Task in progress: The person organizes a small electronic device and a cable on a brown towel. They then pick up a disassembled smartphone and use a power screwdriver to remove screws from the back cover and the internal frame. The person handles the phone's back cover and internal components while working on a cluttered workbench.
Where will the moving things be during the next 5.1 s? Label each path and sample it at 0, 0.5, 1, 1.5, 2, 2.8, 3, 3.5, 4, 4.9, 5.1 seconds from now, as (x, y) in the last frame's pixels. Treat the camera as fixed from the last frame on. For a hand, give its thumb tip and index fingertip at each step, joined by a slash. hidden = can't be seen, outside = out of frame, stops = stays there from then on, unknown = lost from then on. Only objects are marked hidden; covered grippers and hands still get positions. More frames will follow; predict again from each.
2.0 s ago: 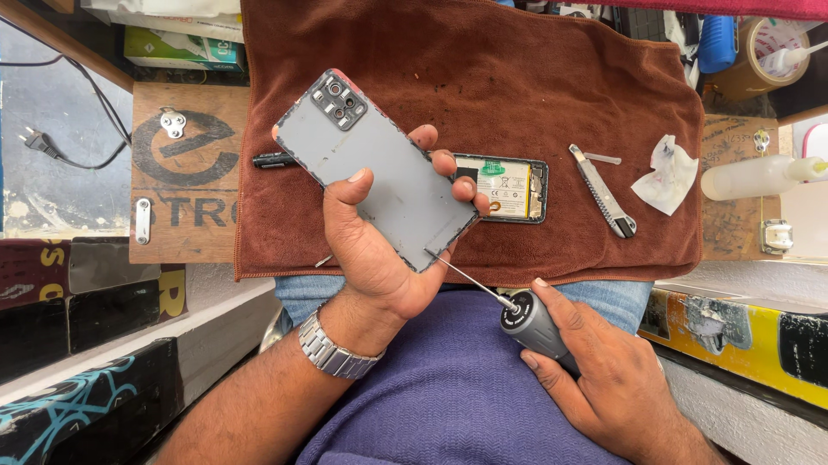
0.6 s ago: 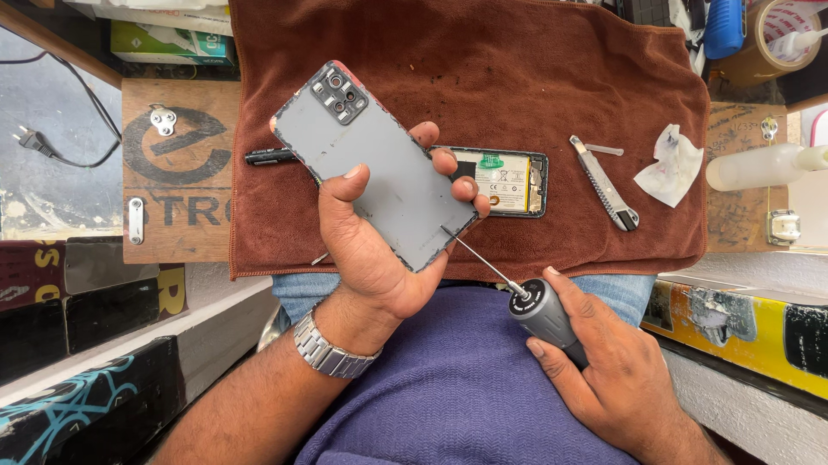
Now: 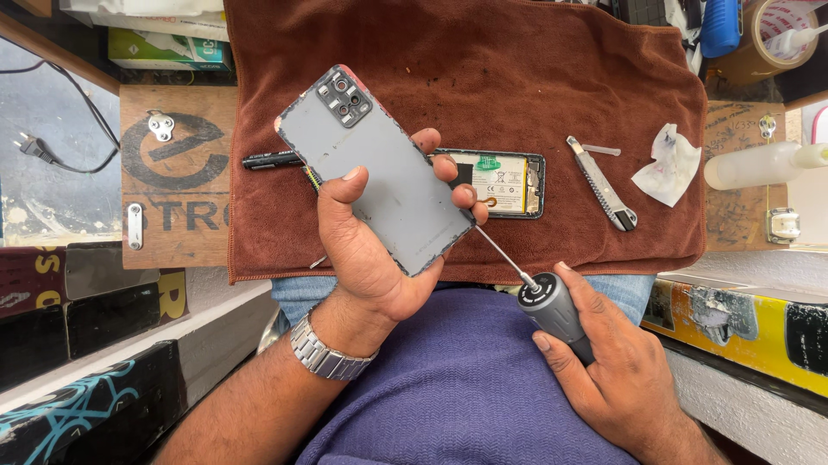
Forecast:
gray phone back cover: (375, 171) (399, 175) (408, 174) (416, 175) (430, 183) (444, 188) (451, 189) (455, 190) (468, 198) (474, 202) (479, 208)
gray electric screwdriver: (555, 311) (564, 310) (560, 316) (560, 316) (560, 312) (562, 310) (562, 309) (564, 305) (565, 305) (577, 293) (587, 285)
left hand: (354, 168)/(431, 137) (382, 159)/(455, 154) (398, 160)/(465, 170) (407, 159)/(475, 180) (414, 163)/(486, 192) (425, 174)/(498, 205) (429, 177)/(502, 208) (431, 179)/(508, 198) (442, 190)/(513, 183) (447, 194)/(510, 194) (447, 196)/(512, 207)
right hand: (538, 338)/(564, 264) (547, 337)/(570, 263) (547, 342)/(567, 266) (546, 341)/(565, 268) (545, 339)/(567, 265) (546, 336)/(571, 263) (546, 334)/(570, 263) (548, 328)/(575, 260) (549, 327)/(580, 259) (559, 316)/(593, 252) (568, 306)/(609, 246)

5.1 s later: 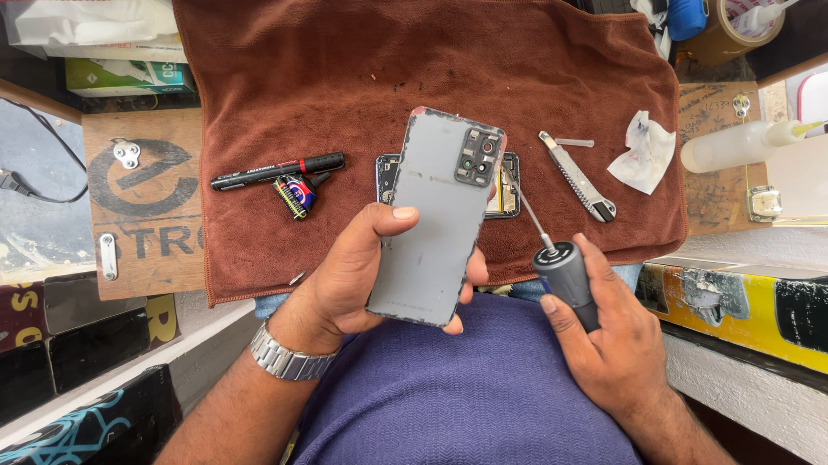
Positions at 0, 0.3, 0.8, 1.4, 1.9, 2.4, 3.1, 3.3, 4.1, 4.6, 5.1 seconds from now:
gray phone back cover: (435, 216) (414, 200) (306, 156) (351, 178) (368, 173) (360, 185) stops
gray electric screwdriver: (565, 279) (571, 278) (565, 277) (562, 282) (560, 281) (540, 313) (549, 341) (561, 358) (547, 368) (550, 365) (559, 359)
black marker with red band: (278, 171) (278, 171) (278, 171) (268, 149) (272, 139) (264, 148) stops
small colorful glue tube: (296, 195) (296, 195) (278, 190) (256, 184) (254, 185) stops
left hand: (409, 204)/(480, 207) (400, 196)/(431, 196) (295, 150)/(319, 144) (360, 178)/(312, 116) (374, 192)/(355, 132) (470, 226)/(477, 225) (476, 232)/(498, 236) (497, 236)/(520, 252) (493, 193)/(523, 216) (497, 183)/(522, 214) (521, 183)/(545, 212)
right hand: (548, 302)/(584, 238) (554, 298)/(592, 237) (539, 304)/(580, 235) (537, 310)/(574, 238) (533, 312)/(571, 235) (511, 359)/(539, 255) (524, 394)/(530, 284) (538, 421)/(529, 308) (522, 435)/(511, 336) (522, 425)/(520, 353) (533, 421)/(528, 354)

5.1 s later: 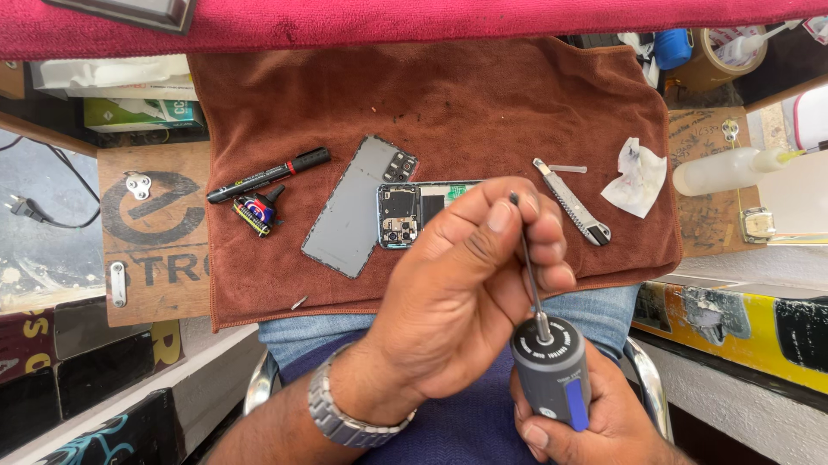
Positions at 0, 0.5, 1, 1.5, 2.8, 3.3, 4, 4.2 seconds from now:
gray electric screwdriver: (552, 369) (524, 386) (565, 339) (549, 333) (557, 346) (555, 349) stops
opened smartphone with exposed battery: (437, 205) (437, 205) (437, 205) (437, 205) (365, 336) (370, 341) (368, 348) (370, 348)
left hand: (502, 202)/(525, 228) (285, 136)/(325, 177) (239, 323)/(228, 310) (379, 260)/(363, 185) (319, 232)/(449, 224) (326, 249)/(465, 231) (325, 273)/(462, 243) (329, 270)/(464, 252)
right hand: (528, 432)/(523, 366) (515, 442)/(507, 335) (585, 368)/(528, 287) (558, 357)/(517, 289) (556, 384)/(555, 294) (551, 391)/(553, 298) stops

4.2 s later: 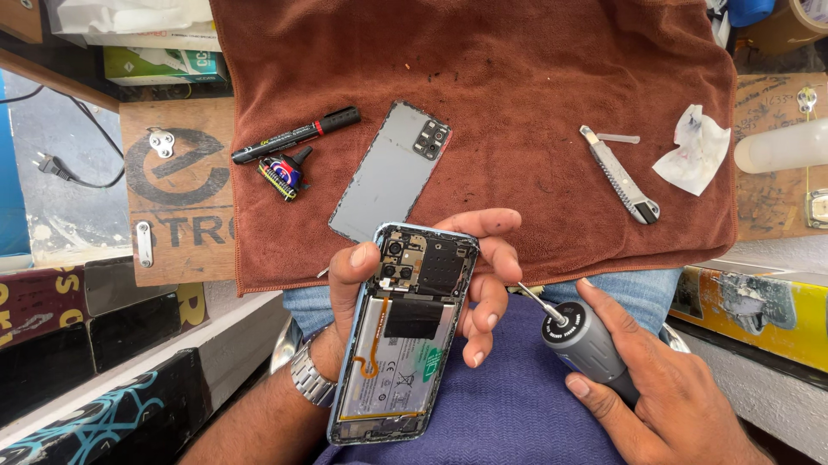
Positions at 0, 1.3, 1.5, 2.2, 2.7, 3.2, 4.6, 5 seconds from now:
left hand: (357, 247)/(500, 234) (373, 226)/(506, 258) (379, 229)/(489, 277) (394, 229)/(470, 293) (393, 223)/(476, 282) (388, 223)/(471, 282) (402, 231)/(471, 298) (405, 229)/(477, 294)
right hand: (577, 381)/(590, 287) (572, 381)/(579, 289) (569, 381)/(578, 290) (565, 382)/(573, 290) stops

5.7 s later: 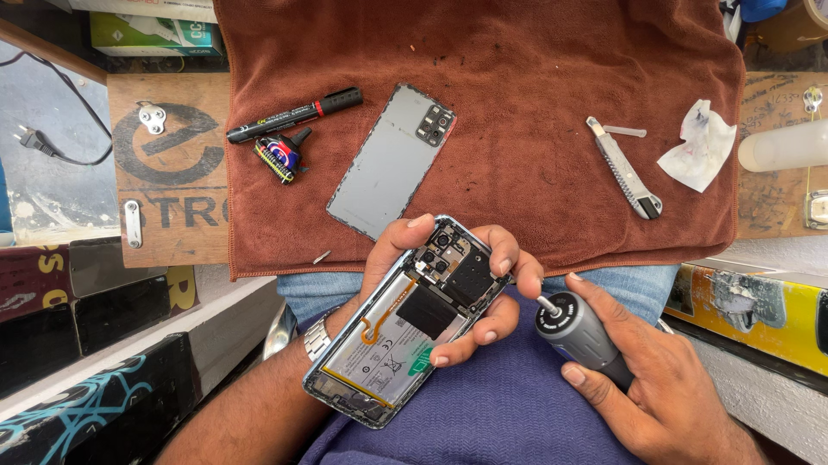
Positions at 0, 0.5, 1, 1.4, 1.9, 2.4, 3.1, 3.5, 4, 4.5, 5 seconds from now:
left hand: (423, 211)/(490, 276) (428, 214)/(481, 280) (430, 213)/(485, 279) (428, 217)/(486, 276) (436, 218)/(486, 279) (437, 215)/(491, 277) (439, 216)/(492, 277) (439, 213)/(494, 277) (440, 213)/(494, 275) (439, 214)/(498, 276) (434, 214)/(493, 272)

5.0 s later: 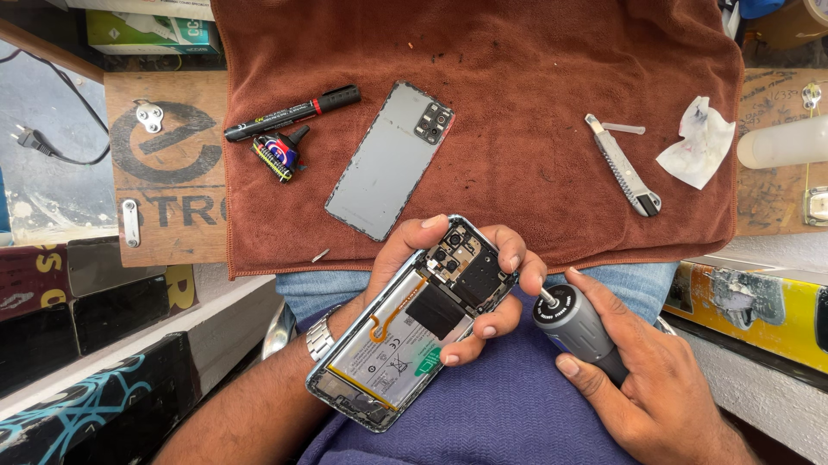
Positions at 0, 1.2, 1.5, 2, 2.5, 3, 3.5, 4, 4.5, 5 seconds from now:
left hand: (434, 214)/(494, 272) (418, 207)/(484, 258) (418, 206)/(487, 252) (426, 210)/(488, 257) (417, 202)/(488, 237) (425, 205)/(482, 248) (433, 214)/(486, 264) (423, 205)/(485, 247) (426, 207)/(479, 257) (427, 207)/(479, 257)

